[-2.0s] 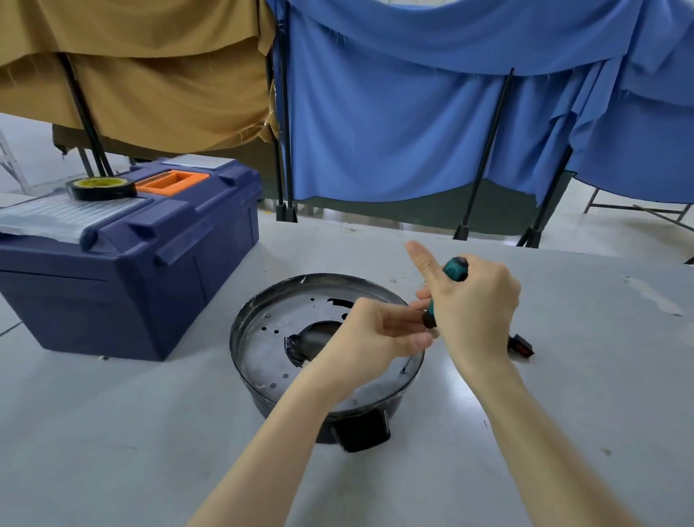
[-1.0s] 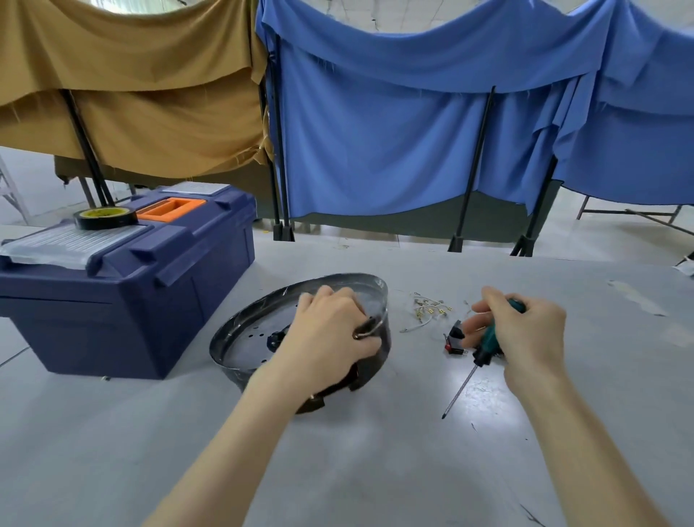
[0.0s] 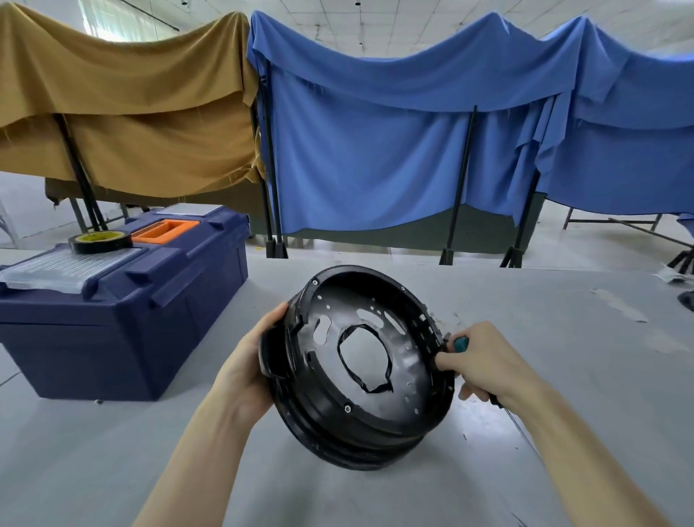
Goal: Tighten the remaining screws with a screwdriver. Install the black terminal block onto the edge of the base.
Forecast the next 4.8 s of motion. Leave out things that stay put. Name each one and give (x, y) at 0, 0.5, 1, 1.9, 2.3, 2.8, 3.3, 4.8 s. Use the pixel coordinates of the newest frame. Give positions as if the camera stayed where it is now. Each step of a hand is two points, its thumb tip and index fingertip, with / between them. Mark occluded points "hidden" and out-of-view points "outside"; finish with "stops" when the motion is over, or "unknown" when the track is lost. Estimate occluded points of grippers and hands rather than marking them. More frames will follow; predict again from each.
round black cooker base: (360, 366) (375, 412) (364, 417) (356, 413) (376, 415) (372, 428) stops
green-handled screwdriver: (491, 394) (475, 361) (441, 338) (438, 347) (439, 337) (478, 365) (494, 316) (495, 436)
left hand: (294, 304)/(316, 311) (318, 307)/(327, 347) (302, 350)/(326, 334) (298, 341)/(286, 347) (340, 341)/(310, 330) (305, 357)/(311, 344) (343, 347)/(333, 320) (323, 341)/(327, 328)
right hand: (445, 366)/(464, 365) (456, 366)/(469, 355) (408, 351)/(435, 354) (407, 360)/(432, 360) (410, 338)/(417, 327) (426, 318)/(435, 329) (502, 278)/(509, 284) (439, 354)/(440, 345)

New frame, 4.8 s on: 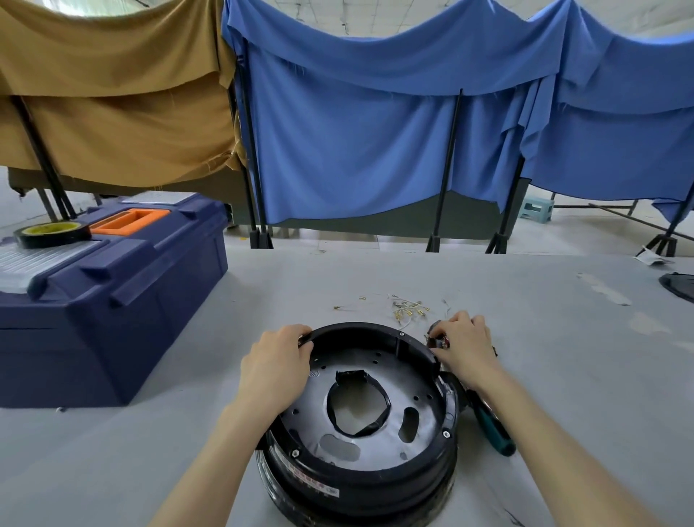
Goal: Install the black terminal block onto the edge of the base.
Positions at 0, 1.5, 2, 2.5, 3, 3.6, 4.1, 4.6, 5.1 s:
round black cooker base: (358, 424) (358, 424) (388, 428) (381, 432) (385, 429) (386, 431) stops
black terminal block with red rocker: (439, 342) (345, 327) (297, 331) (287, 361) (286, 367) (295, 368) (296, 370) (299, 368) (307, 371)
left hand: (306, 335)/(311, 321) (342, 336)/(348, 327) (291, 336)/(299, 327) (283, 368)/(286, 360) (281, 375)/(283, 369) (291, 376)/(296, 367) (288, 379)/(296, 370) (288, 371)/(299, 363) (290, 371)/(304, 363)
right hand: (427, 344)/(428, 334) (362, 351)/(366, 309) (433, 350)/(401, 342) (327, 360)/(318, 322) (315, 351)/(315, 336) (319, 356)/(317, 338) (318, 376)/(317, 335) (308, 391)/(314, 336) (305, 391)/(314, 338)

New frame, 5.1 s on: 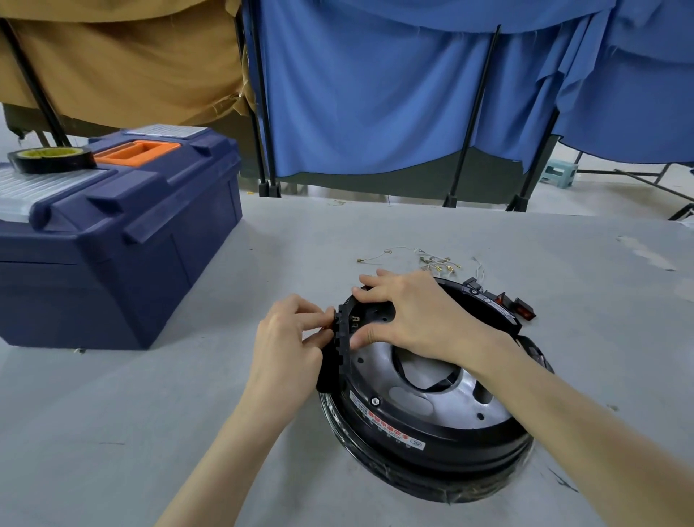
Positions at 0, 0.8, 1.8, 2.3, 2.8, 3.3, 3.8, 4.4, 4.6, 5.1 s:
round black cooker base: (429, 389) (428, 389) (433, 374) (428, 383) (428, 383) (428, 383) (425, 385) stops
black terminal block with red rocker: (504, 301) (504, 301) (501, 294) (478, 255) (371, 285) (359, 282) (313, 316) (320, 331) (325, 332) (325, 335)
left hand: (322, 320)/(337, 313) (311, 322)/(341, 313) (366, 297)/(369, 278) (378, 278)/(379, 253) (363, 305)/(371, 267) (350, 282)/(353, 291) (303, 328)/(313, 316) (307, 344)/(317, 334) (312, 340)/(322, 331) (315, 343)/(325, 337)
right hand: (341, 341)/(347, 287) (339, 342)/(350, 298) (510, 304)/(502, 296) (458, 263)/(467, 252) (377, 297)/(372, 281) (375, 299)/(360, 272) (366, 340)/(352, 305) (343, 360)/(342, 292) (344, 363)/(343, 291) (347, 372)/(346, 291)

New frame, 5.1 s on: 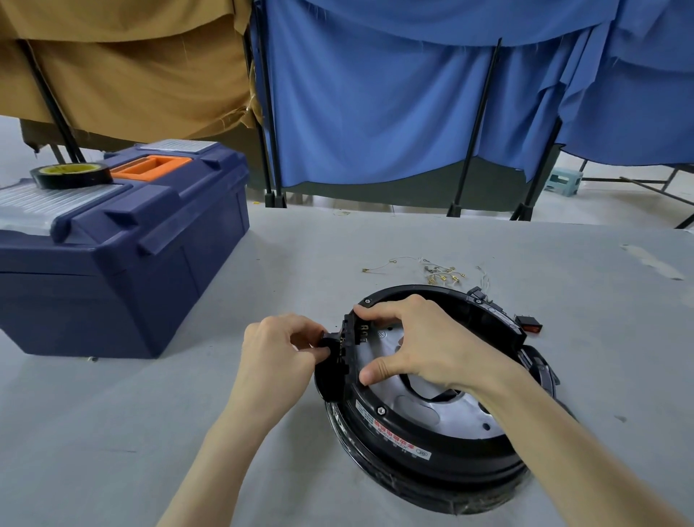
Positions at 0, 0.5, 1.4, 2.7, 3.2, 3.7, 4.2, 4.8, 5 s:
black terminal block with red rocker: (331, 344) (333, 342) (336, 341) (347, 344) (357, 343) stops
black terminal block with red rocker: (528, 324) (528, 324) (528, 324) (528, 324) (528, 324) (525, 311) (521, 298) (373, 317) (380, 316)
left hand: (321, 352)/(331, 346) (326, 344)/(333, 339) (328, 346)/(331, 343) (334, 350)/(335, 350) (334, 313)/(340, 327) (369, 335)/(373, 303) (370, 333)/(377, 306) (358, 299)/(370, 305) (368, 309)/(370, 306)
right hand: (353, 381)/(351, 301) (352, 380)/(350, 301) (354, 379)/(350, 304) (352, 380)/(350, 302) (351, 377)/(350, 300) (501, 305)/(500, 293) (518, 309)/(512, 298) (373, 340)/(361, 300) (380, 340)/(372, 300)

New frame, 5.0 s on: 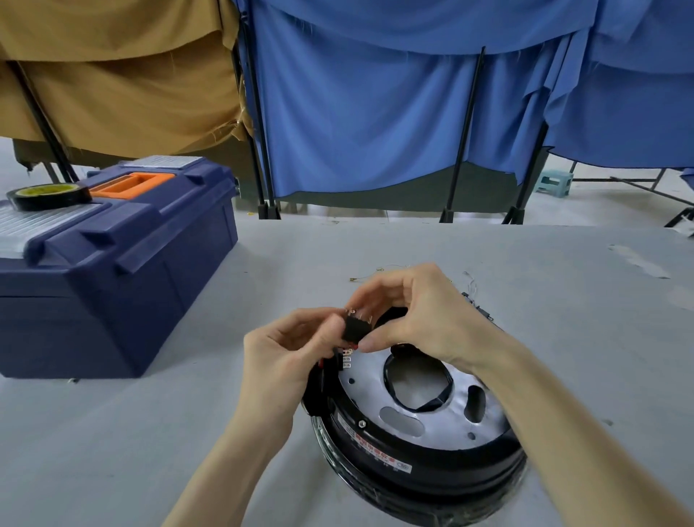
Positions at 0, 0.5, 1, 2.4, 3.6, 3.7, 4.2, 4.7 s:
black terminal block with red rocker: (355, 328) (294, 362) (316, 366) (328, 369) (333, 370) (332, 370) hidden hidden
left hand: (344, 321)/(348, 318) (292, 370)/(297, 353) (313, 380)/(319, 368) (322, 376)/(323, 364) (318, 375)/(319, 375) (318, 375)/(317, 375) (357, 336)/(357, 316) (354, 355)/(366, 330)
right hand: (358, 352)/(349, 311) (344, 383)/(344, 359) (339, 387)/(345, 364) (333, 388)/(338, 320) (348, 402)/(340, 349) (346, 402)/(337, 341) (432, 283)/(428, 283) (489, 324)/(485, 315)

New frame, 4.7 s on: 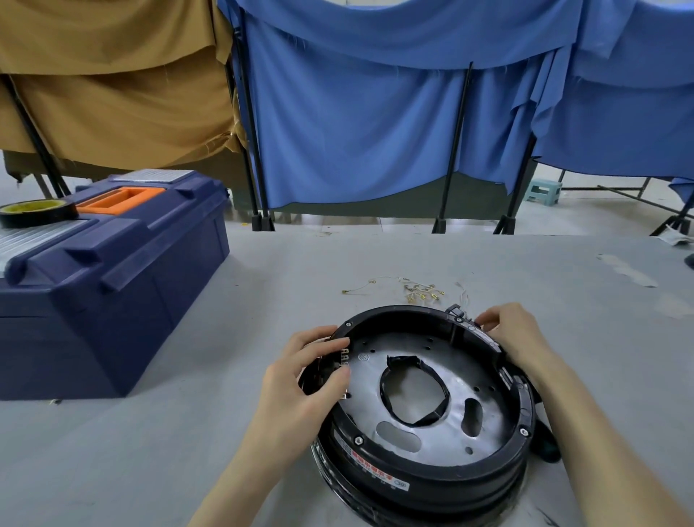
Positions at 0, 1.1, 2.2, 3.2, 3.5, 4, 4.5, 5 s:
round black cooker base: (420, 416) (410, 421) (410, 421) (416, 416) (419, 412) (419, 411) (401, 410) (371, 411)
black terminal block with red rocker: (480, 327) (323, 352) (314, 401) (322, 396) (328, 395) (342, 392) hidden hidden
left hand: (345, 371)/(356, 346) (321, 361)/(324, 345) (313, 412)/(312, 396) (317, 392)/(316, 386) (324, 395)/(317, 390) (327, 348)/(332, 328) (332, 365)/(322, 306) (303, 352)/(311, 325)
right hand: (480, 336)/(477, 327) (345, 384)/(351, 359) (349, 405)/(363, 377) (343, 413)/(334, 334) (348, 410)/(334, 342) (360, 355)/(359, 318) (442, 325)/(410, 315) (467, 314)/(456, 306)

